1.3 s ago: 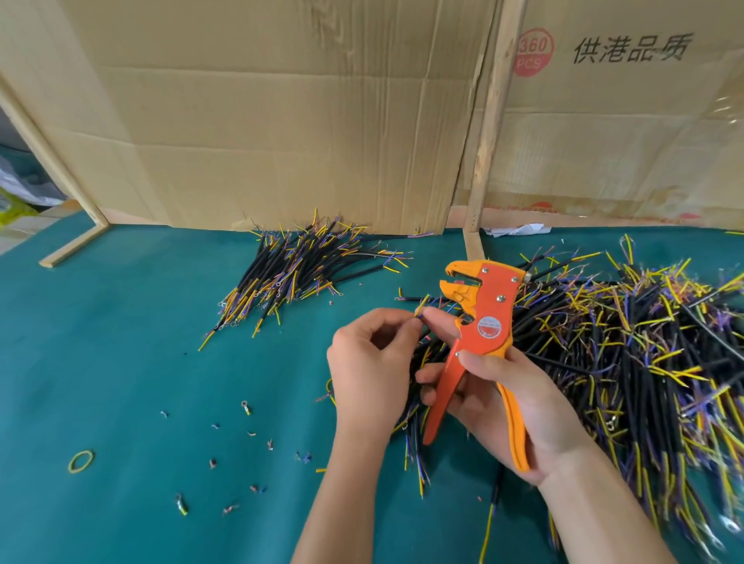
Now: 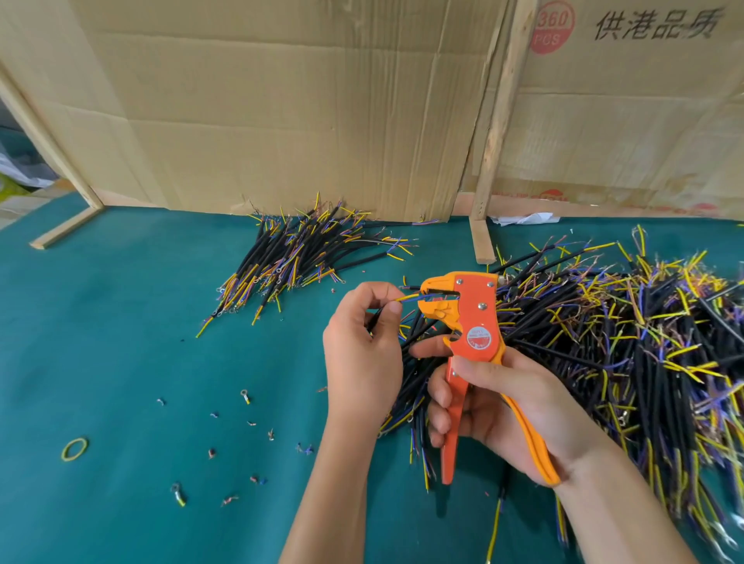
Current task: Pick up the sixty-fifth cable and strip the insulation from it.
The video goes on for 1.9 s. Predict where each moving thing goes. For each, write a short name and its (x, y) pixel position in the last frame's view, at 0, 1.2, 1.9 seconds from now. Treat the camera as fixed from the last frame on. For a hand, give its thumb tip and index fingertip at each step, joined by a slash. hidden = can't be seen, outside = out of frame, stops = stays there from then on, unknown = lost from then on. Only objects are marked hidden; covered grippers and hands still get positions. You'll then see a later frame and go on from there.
short black cable with colored wire ends: (381, 312) (387, 301) (391, 300)
right hand: (440, 364)/(408, 358) (452, 368)/(421, 362) (435, 343)/(447, 378)

